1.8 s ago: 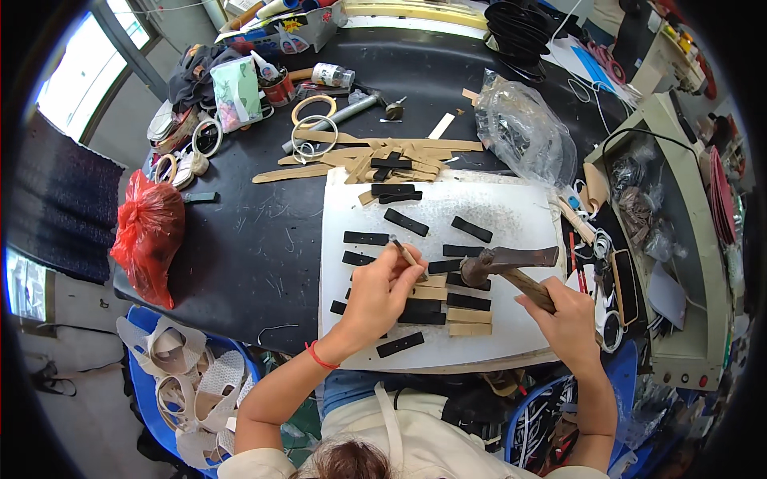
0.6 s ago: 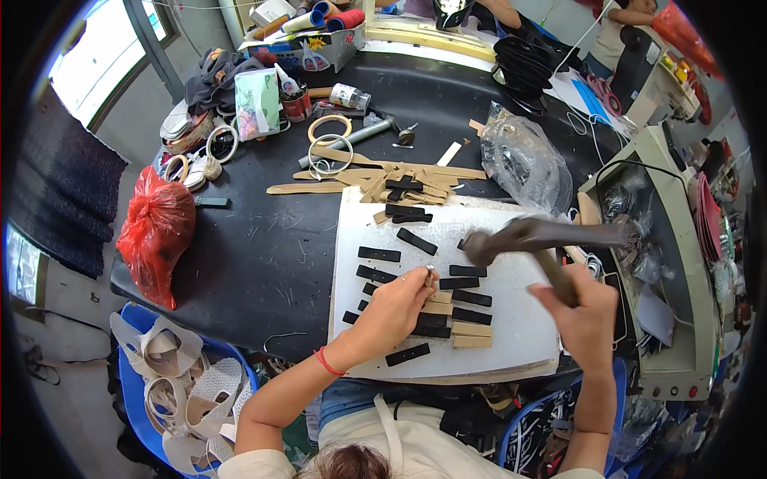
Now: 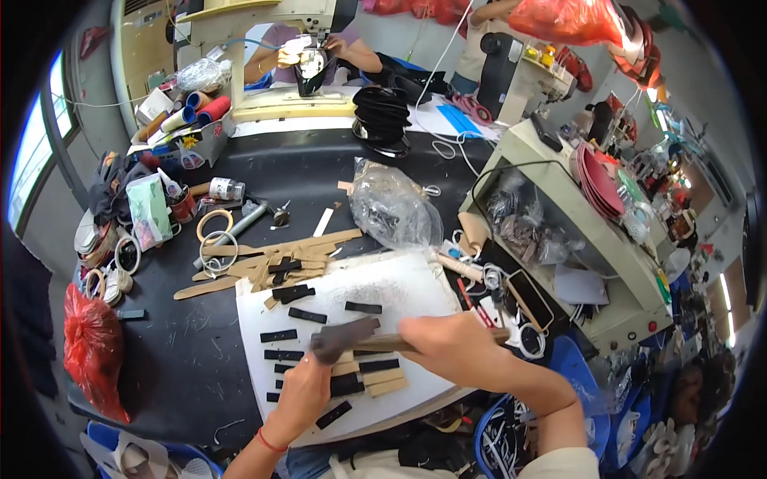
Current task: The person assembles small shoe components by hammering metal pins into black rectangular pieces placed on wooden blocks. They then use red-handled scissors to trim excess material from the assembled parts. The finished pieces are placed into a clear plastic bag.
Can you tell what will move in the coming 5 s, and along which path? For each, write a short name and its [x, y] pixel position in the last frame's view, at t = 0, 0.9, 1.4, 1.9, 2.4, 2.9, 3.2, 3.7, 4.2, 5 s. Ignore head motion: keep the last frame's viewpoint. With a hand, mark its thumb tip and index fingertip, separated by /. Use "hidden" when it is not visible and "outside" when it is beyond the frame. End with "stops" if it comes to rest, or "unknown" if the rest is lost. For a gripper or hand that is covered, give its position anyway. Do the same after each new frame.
wooden-handled hammer: [383, 341] [402, 335] [452, 283] [397, 355] [399, 357] [397, 351] [399, 362] [397, 360] [393, 342] [474, 312]
metal hole punch: [319, 347] [316, 355] [338, 353] [320, 341] [323, 355] [327, 351] [313, 364] [321, 367] [333, 365] [337, 374]
left hand: [332, 358]/[332, 352] [330, 363]/[324, 357] [341, 368]/[335, 359] [332, 357]/[323, 353] [329, 368]/[327, 358] [335, 364]/[329, 358] [323, 374]/[320, 362] [332, 376]/[328, 372] [339, 377]/[329, 369] [335, 386]/[330, 377]
right hand: [401, 351]/[414, 338] [418, 350]/[435, 341] [438, 319]/[459, 314] [416, 365]/[427, 357] [417, 365]/[430, 357] [412, 362]/[426, 352] [416, 371]/[423, 363] [414, 370]/[426, 360] [414, 356]/[429, 346] [422, 362]/[437, 348]

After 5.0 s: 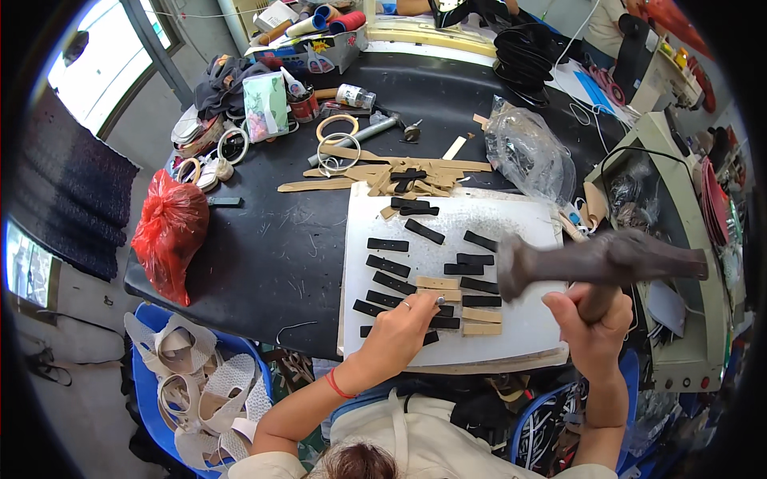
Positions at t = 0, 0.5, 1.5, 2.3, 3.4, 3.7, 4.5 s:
wooden-handled hammer: [605, 273] [504, 309] [511, 322] [547, 307] [547, 260] [628, 220] [618, 210]
metal hole punch: [440, 301] [417, 293] [429, 291] [446, 315] [467, 216] [495, 234] [489, 225]
left hand: [432, 313]/[431, 302] [430, 307]/[429, 296] [441, 309]/[433, 301] [439, 326]/[442, 313] [479, 229]/[477, 225] [485, 247]/[488, 239] [479, 239]/[484, 228]
right hand: [541, 309]/[558, 300] [514, 323]/[531, 318] [529, 333]/[541, 331] [533, 332]/[554, 325] [549, 280]/[567, 280] [579, 242]/[594, 245] [588, 232]/[603, 235]

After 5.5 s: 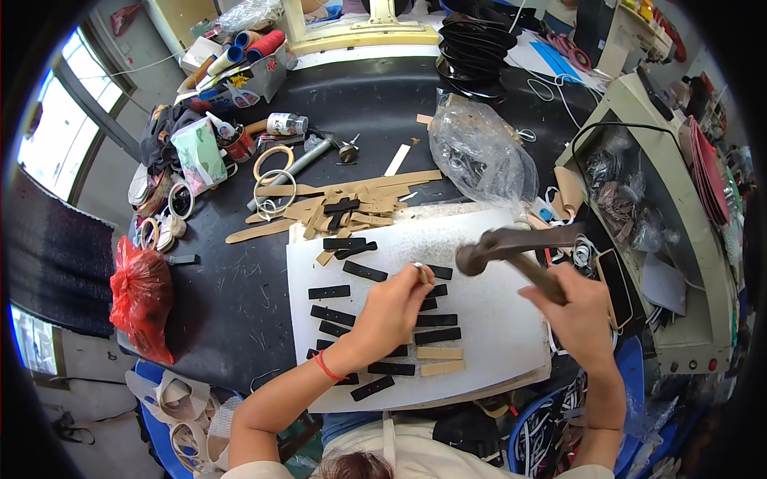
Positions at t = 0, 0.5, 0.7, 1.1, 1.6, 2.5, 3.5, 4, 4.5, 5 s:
wooden-handled hammer: [525, 261] [502, 264] [505, 266] [498, 251] [487, 291] [487, 280] [526, 288] [565, 274] [509, 304] [637, 284]
metal hole punch: [422, 273] [405, 258] [417, 270] [418, 249] [389, 278] [388, 273] [418, 292] [423, 301] [419, 292] [439, 318]
left hand: [425, 288]/[427, 277] [418, 277]/[415, 269] [420, 282]/[420, 274] [425, 279]/[417, 266] [403, 292]/[403, 284] [402, 292]/[400, 282] [429, 307]/[430, 297] [430, 314]/[433, 308] [427, 308]/[426, 300] [428, 328]/[435, 315]
right hand: [528, 289]/[551, 283] [508, 288]/[533, 284] [511, 292]/[537, 286] [514, 276]/[534, 271] [502, 307]/[515, 301] [500, 305]/[527, 297] [531, 319]/[556, 315] [549, 306]/[574, 298] [517, 333]/[545, 325] [564, 320]/[584, 296]

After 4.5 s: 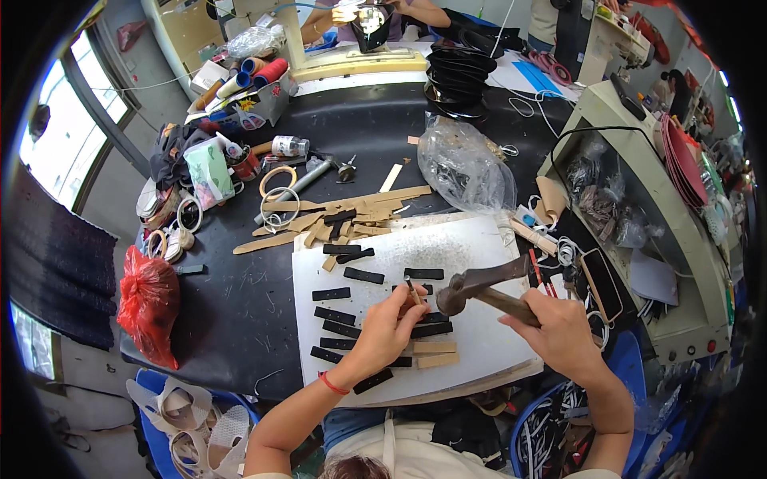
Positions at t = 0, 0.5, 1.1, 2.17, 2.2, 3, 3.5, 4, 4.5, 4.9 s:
wooden-handled hammer: [496, 297] [606, 262] [512, 308] [512, 305] [519, 299] [519, 326] [584, 311] [506, 333] [494, 329] [514, 343]
metal hole punch: [413, 292] [433, 316] [411, 307] [422, 312] [424, 315] [416, 321] [444, 334] [417, 321] [420, 330] [422, 338]
left hand: [422, 307]/[421, 300] [424, 326]/[429, 313] [425, 319]/[423, 311] [425, 326]/[427, 317] [425, 329]/[428, 319] [428, 335]/[427, 327] [438, 348]/[438, 339] [426, 337]/[425, 330] [434, 350]/[435, 337] [433, 349]/[432, 340]
right hand: [505, 323]/[531, 314] [544, 301]/[561, 279] [517, 331]/[539, 325] [518, 325]/[540, 315] [521, 321]/[543, 310] [526, 344]/[546, 336] [551, 331]/[570, 321] [517, 347]/[540, 342] [511, 347]/[529, 337] [524, 354]/[545, 349]

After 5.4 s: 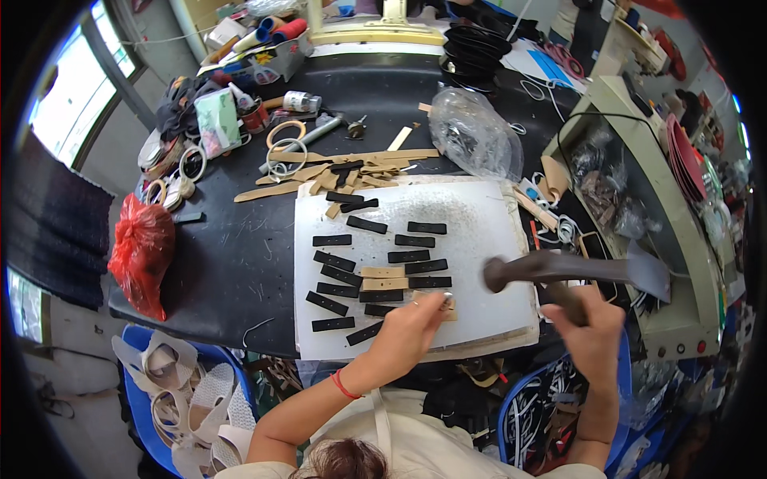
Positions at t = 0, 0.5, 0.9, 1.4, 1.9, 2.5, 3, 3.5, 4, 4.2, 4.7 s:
wooden-handled hammer: [557, 281] [502, 321] [500, 320] [505, 290] [534, 247] stops
metal hole punch: [420, 290] [416, 288] [421, 295] hidden hidden hidden [267, 239] [255, 243] stops
clear plastic bag: [475, 135] [475, 135] [475, 135] [475, 135] [475, 135] [475, 135] [475, 135] [493, 138] [557, 162] [484, 132] [434, 225]
bunch of black and tan strips: [381, 280] [381, 280] [381, 280] [381, 280] [381, 280] [379, 211] [367, 212] stops
bunch of black buckle straps: hidden hidden hidden hidden hidden hidden hidden hidden hidden [485, 207] [466, 243]
left hand: [441, 314]/[445, 300] [431, 306]/[427, 298] [428, 309]/[429, 302] [436, 319]/[437, 306] [380, 351]/[357, 291] [379, 245]/[362, 198] [259, 245]/[258, 232] [364, 184]/[373, 161] [542, 195]/[514, 74] [456, 146]/[465, 132] [389, 286]/[357, 250]
right hand: [551, 303]/[570, 302] [518, 337]/[530, 330] [516, 338]/[529, 330] [521, 318]/[527, 301] [483, 278]/[504, 236] [409, 229]/[432, 184] [379, 254]/[384, 215] [487, 145]/[497, 132] [537, 99]/[535, 111] [633, 142]/[617, 125] [548, 184]/[537, 181]

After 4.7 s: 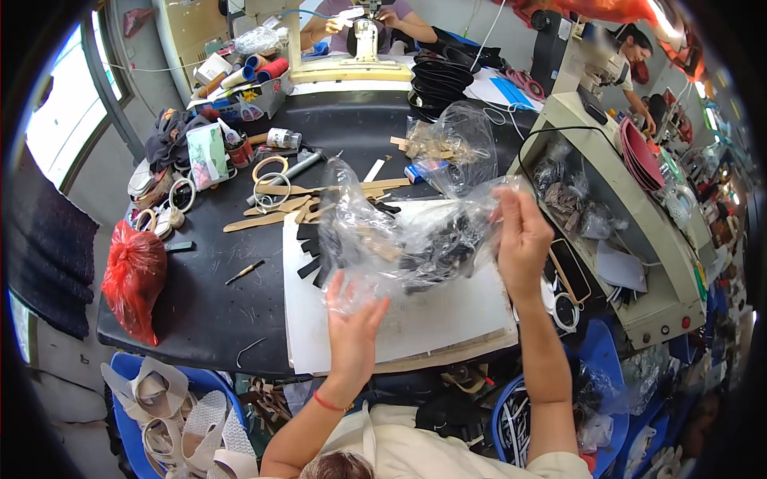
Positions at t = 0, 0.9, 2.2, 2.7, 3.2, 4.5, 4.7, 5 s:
clear plastic bag: [407, 239] [443, 227] [567, 395] stops
red-handled scissors: [519, 270] [519, 270] [519, 270] [533, 274] [417, 335] [423, 328] [432, 322] [407, 347]
black strap with buckle: hidden hidden [357, 285] [380, 320] [392, 327] [389, 340] [391, 329] [388, 331]
bunch of black buckle straps: [437, 257] [443, 266] [408, 275] stops
left hand: [373, 298]/[341, 271] [402, 282]/[396, 268] [354, 295]/[356, 287] [377, 328]/[374, 301] [387, 339]/[384, 306] [382, 347]/[382, 322] [381, 346]/[379, 327] [375, 351]/[382, 324]
right hand: [502, 195]/[494, 195] [483, 196]/[489, 199] [624, 377]/[633, 375] [536, 267]/[539, 259] [401, 337]/[408, 315] [403, 325]/[412, 336] [401, 326]/[406, 315] [387, 348]/[385, 313]

